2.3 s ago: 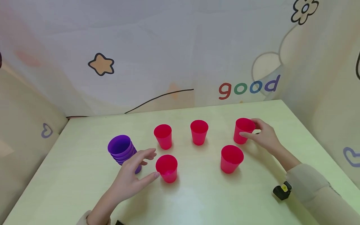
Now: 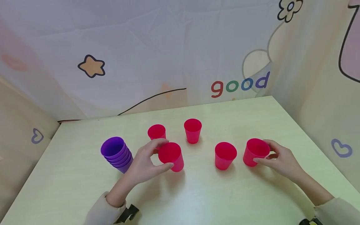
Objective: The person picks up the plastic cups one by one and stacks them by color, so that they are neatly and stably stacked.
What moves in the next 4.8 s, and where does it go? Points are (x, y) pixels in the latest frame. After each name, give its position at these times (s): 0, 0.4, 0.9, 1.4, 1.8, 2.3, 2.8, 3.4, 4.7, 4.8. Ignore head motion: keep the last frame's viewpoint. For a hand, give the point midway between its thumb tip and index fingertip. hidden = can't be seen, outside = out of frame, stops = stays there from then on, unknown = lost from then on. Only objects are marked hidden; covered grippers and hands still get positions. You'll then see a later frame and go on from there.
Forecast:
red plastic cup: (256, 152) (256, 152) (256, 152) (255, 152) (254, 152) (254, 153) (253, 157) (251, 159) stops
red plastic cup: (172, 156) (183, 147) (201, 139) (220, 134) (233, 133) (245, 130) (255, 135) (257, 140) (256, 148) (256, 148)
left hand: (174, 150) (184, 141) (201, 133) (217, 128) (230, 127) (243, 124) (252, 127) (254, 133) (249, 139) (246, 137)

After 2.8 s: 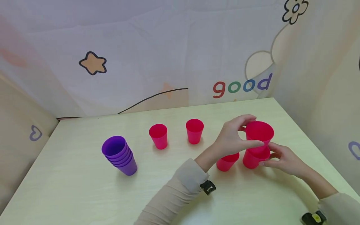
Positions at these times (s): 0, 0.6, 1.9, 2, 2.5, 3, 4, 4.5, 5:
red plastic cup: (259, 136) (260, 142) (258, 149) stops
red plastic cup: (227, 162) (227, 162) (227, 162) (227, 162) (227, 162) (227, 162) (225, 156) (225, 145) (233, 139)
left hand: (256, 128) (257, 135) (252, 140) (249, 139) (228, 136) (218, 145) (225, 150) (225, 138) (232, 132)
right hand: (254, 152) (255, 153) (255, 151) (256, 149) (260, 145) stops

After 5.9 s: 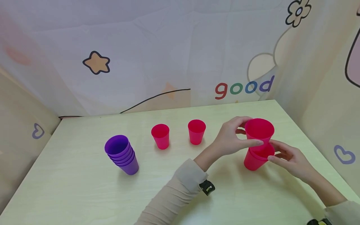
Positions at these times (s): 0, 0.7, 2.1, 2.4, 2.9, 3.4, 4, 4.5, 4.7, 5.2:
red plastic cup: (259, 133) (263, 140) (263, 147) (263, 146) (263, 147) stops
left hand: (254, 129) (257, 137) (232, 137) (217, 131) (200, 124) (199, 124) (197, 126) (198, 125) (200, 124) (206, 122)

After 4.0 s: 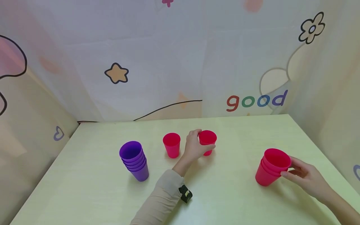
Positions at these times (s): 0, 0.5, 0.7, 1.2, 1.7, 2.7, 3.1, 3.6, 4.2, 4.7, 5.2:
red plastic cup: (276, 160) (276, 160) (277, 160) (277, 160) (277, 160) (277, 160) (277, 160) (276, 161) (275, 164) (274, 168) (273, 169)
red plastic cup: (208, 142) (209, 142) (211, 141) (216, 139) (220, 138) (245, 138) (257, 138) (269, 137) (274, 140) (274, 147) (277, 153)
left hand: (207, 136) (209, 134) (211, 134) (217, 132) (220, 131) (243, 133) (255, 133) (266, 133) (270, 134) (269, 142) (272, 149)

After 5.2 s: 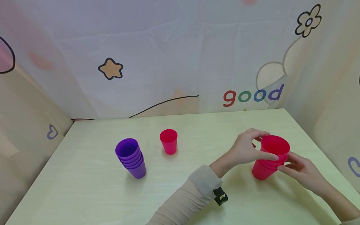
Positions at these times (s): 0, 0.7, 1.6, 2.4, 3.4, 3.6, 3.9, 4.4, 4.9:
red plastic cup: (169, 141) (169, 141) (169, 141) (169, 141) (170, 139) (172, 140) (177, 141) (182, 139) (190, 137)
left hand: (269, 143) (264, 147) (217, 136) (177, 128) (172, 135) (173, 135) (178, 134) (183, 133) (190, 130)

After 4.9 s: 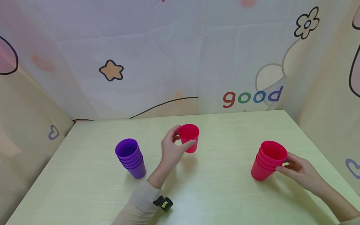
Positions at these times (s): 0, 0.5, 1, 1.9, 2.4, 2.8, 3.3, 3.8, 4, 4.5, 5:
red plastic cup: (260, 175) (260, 175) (257, 174) (248, 173) stops
red plastic cup: (265, 168) (265, 168) (261, 167) (253, 166) stops
red plastic cup: (268, 164) (268, 164) (264, 163) (256, 161) stops
red plastic cup: (273, 153) (273, 152) (269, 152) (259, 151) (260, 152) (260, 154) (259, 158) (259, 158) (258, 158) stops
red plastic cup: (189, 137) (205, 134) (216, 131) (233, 125) (250, 125) (259, 128) (262, 134) (260, 139) (260, 141) (260, 145) (260, 147)
left hand: (189, 131) (204, 128) (214, 125) (230, 118) (245, 118) (253, 121) (257, 127) (256, 133) (256, 136) (256, 139) (255, 142)

